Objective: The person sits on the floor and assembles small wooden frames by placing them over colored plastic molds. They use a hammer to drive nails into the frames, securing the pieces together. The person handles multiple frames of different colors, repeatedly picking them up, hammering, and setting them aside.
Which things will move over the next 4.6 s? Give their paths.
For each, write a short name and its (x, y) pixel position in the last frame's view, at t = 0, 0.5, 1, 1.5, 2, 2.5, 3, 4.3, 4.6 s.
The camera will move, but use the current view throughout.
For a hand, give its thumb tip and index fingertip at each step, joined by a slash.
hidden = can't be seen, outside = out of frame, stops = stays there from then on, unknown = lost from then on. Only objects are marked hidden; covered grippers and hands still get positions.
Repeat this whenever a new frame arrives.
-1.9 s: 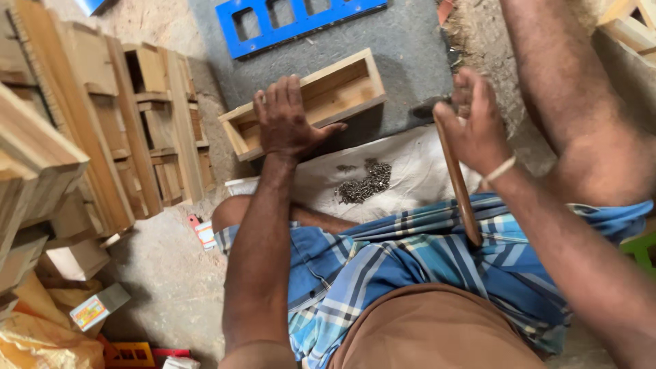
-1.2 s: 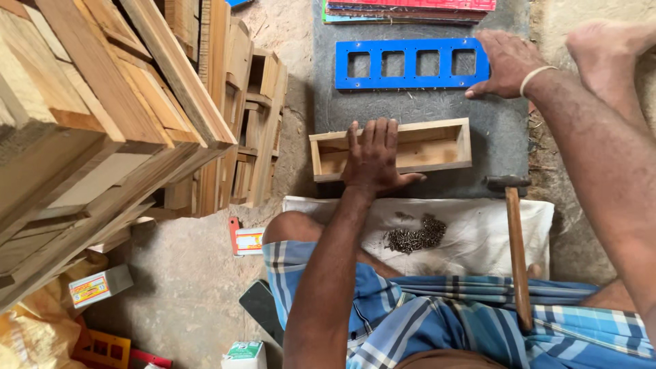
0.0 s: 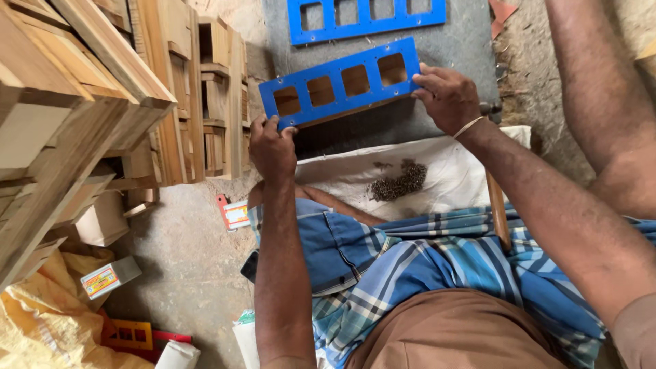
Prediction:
hammer with wooden handle: (494, 184) (494, 184) (484, 163) (481, 146) (479, 150) (480, 147) (464, 119) (475, 160) (480, 161)
pale wooden box frame: (343, 92) (342, 95) (339, 95) (339, 95) (339, 95) (337, 95) (339, 94) (354, 89) (372, 90)
blue four-hole plate: (340, 83) (340, 85) (337, 84) (337, 84) (337, 84) (333, 87) (336, 85) (346, 78) (367, 85)
left hand: (290, 128)/(275, 116) (289, 128)/(275, 117) (402, 182)/(403, 163) (401, 178)/(398, 175) (379, 104)/(384, 89) (395, 97)/(388, 76) (401, 96)/(390, 73) (291, 126)/(283, 68) (339, 115)/(331, 76)
right hand: (411, 92)/(413, 76) (408, 88)/(409, 74) (468, 193)/(490, 149) (467, 167)/(465, 164) (468, 167)/(461, 165) (475, 167)/(471, 179) (473, 152)/(488, 149) (476, 194)/(473, 204) (475, 183)/(477, 193)

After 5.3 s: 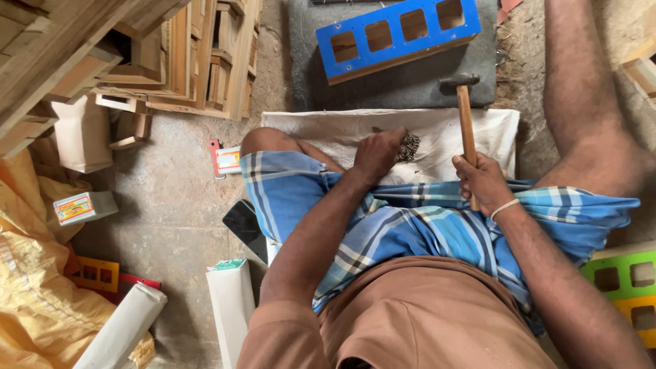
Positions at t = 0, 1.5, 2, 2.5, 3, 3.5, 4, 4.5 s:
hammer with wooden handle: (467, 135) (419, 73) (443, 60) (474, 108) (476, 137) (478, 137) (418, 92) (420, 114)
pale wooden box frame: (400, 45) (401, 46) (402, 46) (401, 48) (414, 25) (366, 57) (377, 58) (377, 54)
blue four-hole plate: (398, 32) (397, 34) (400, 36) (399, 37) (416, 13) (369, 75) (379, 77) (379, 76)
left hand: (404, 147)/(400, 139) (351, 74)/(337, 51) (335, 68)/(304, 54) (352, 65)/(318, 39) (428, 42)/outside (347, 70)/(341, 95) (309, 87)/(303, 52) (321, 86)/(310, 48)
right hand: (455, 158)/(458, 167) (435, 119)/(443, 117) (440, 112)/(453, 98) (467, 153)/(470, 150) (462, 158)/(463, 169) (466, 151)/(465, 162) (422, 135)/(433, 123) (430, 148)/(441, 139)

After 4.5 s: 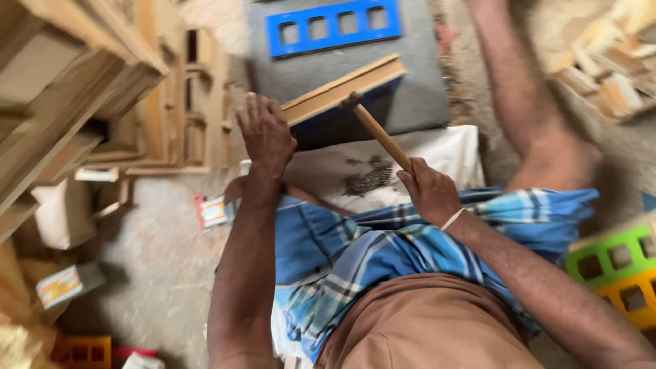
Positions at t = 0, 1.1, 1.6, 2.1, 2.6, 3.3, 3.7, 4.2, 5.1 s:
hammer with wooden handle: (386, 141) (441, 145) (435, 150) (430, 140) (429, 135) (434, 146) (434, 148) (405, 125) (403, 99)
pale wooden box frame: (338, 94) (320, 78) (314, 101) (304, 102) stops
blue four-hole plate: (343, 113) (322, 92) (313, 94) (302, 92) stops
left hand: (292, 129)/(277, 98) (334, 81)/(328, 60) (325, 122)/(323, 70) (321, 115)/(312, 56) (387, 171)/(387, 165) (348, 110)/(348, 96) (357, 102)/(352, 78) (357, 101)/(349, 81) (334, 106)/(336, 66)
right hand: (401, 170)/(409, 161) (440, 171)/(439, 183) (435, 172)/(431, 184) (428, 160)/(427, 174) (419, 152)/(420, 157) (432, 167)/(424, 172) (435, 171)/(427, 178) (416, 152)/(426, 146) (423, 129)/(434, 121)

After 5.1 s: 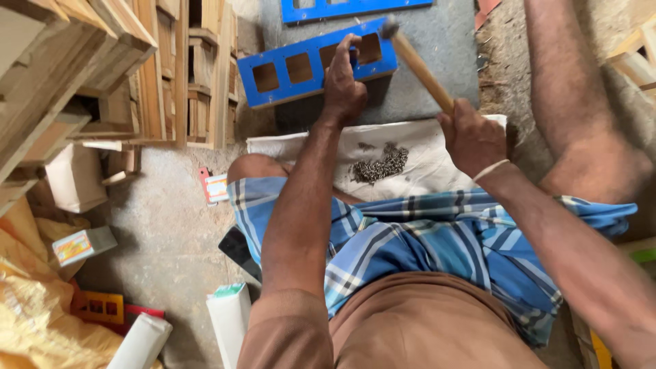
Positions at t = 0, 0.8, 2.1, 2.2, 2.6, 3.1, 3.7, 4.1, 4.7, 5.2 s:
hammer with wooden handle: (426, 79) (458, 140) (440, 124) (438, 122) (440, 144) (412, 137) (381, 119) (422, 120) (418, 130) (393, 118)
pale wooden box frame: (320, 72) (330, 68) (385, 57) (385, 57) (385, 57) (382, 56) (384, 56) (385, 58) (378, 62) (379, 61)
blue four-hole plate: (317, 63) (322, 57) (379, 42) stops
left hand: (350, 81)/(355, 35) (284, 103)/(260, 41) (395, 150)/(395, 136) (397, 148)/(397, 133) (321, 100)/(318, 85) (341, 91)/(331, 66) (340, 91)/(328, 65) (320, 87)/(292, 67) (336, 87)/(326, 65) (330, 80)/(323, 56)
right hand: (445, 115)/(459, 107) (458, 170)/(454, 181) unknown

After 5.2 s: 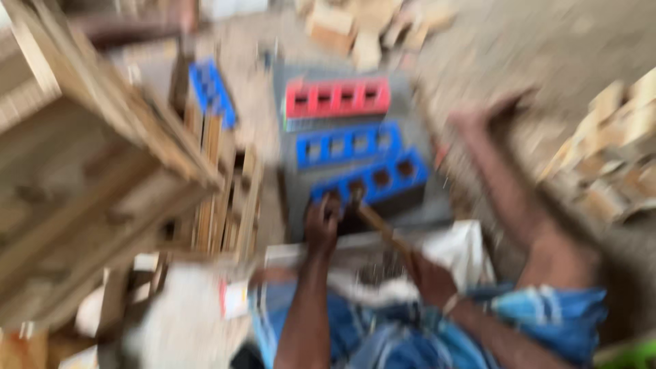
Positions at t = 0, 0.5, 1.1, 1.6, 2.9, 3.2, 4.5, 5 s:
hammer with wooden handle: (390, 236) (380, 237) (386, 232) (371, 221) hidden (439, 281) (439, 281) (436, 277)
pale wooden box frame: (372, 193) (373, 190) (373, 190) (374, 190) (443, 233) (570, 339) hidden hidden
blue four-hole plate: (369, 182) (369, 184) (369, 184) (371, 184) hidden (617, 323) hidden hidden
brown wooden box frame: hidden hidden hidden hidden hidden hidden outside (349, 203)
left hand: (335, 208)/(328, 191) (337, 216)/(328, 196) (335, 217)/(326, 199) (323, 213)/(304, 204) (451, 309)/(473, 287) (364, 301)/(348, 267) (6, 175)/outside (363, 221)/(358, 216)
right hand: (405, 262)/(411, 246) (398, 264)/(404, 257) (402, 261)/(412, 257) (395, 248)/(400, 244) (456, 211)/(430, 211) (591, 347)/(596, 313) unknown

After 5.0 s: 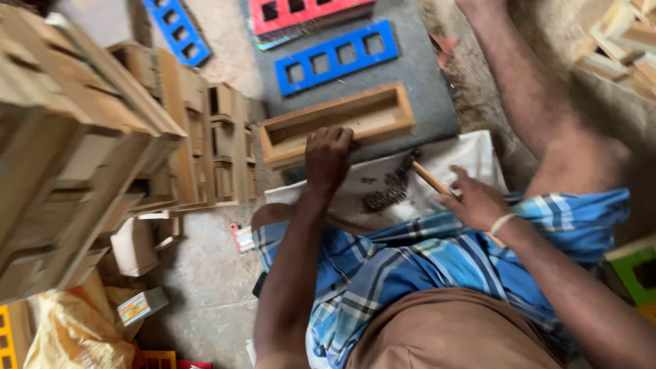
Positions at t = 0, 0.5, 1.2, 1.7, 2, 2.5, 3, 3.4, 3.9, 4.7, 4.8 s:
hammer with wooden handle: (443, 190) (465, 184) (488, 176) (474, 164) (474, 164) (474, 164) (474, 164) (474, 164) (474, 164) (468, 162) (455, 146)
blue four-hole plate: (335, 57) (335, 57) (335, 57) (350, 64) (342, 124) (327, 111) stops
left hand: (355, 141)/(349, 137) (364, 155)/(328, 107) (350, 101)/(314, 64) (323, 118)/(311, 77) (321, 168)/(295, 131) (295, 151)/(278, 142) (292, 152)/(276, 144) (341, 187)/(332, 178) (385, 195)/(389, 190) (384, 194)/(384, 191) (378, 195)/(381, 193)
right hand: (445, 198)/(457, 166) (457, 196)/(461, 173) (477, 188)/(482, 169) (485, 165)/(495, 138) (413, 145)/(414, 105) (385, 109)/(381, 96) (386, 109)/(381, 98) (363, 195)/(350, 187) (442, 193)/(435, 184) (455, 179)/(462, 156) (445, 170)/(451, 146)

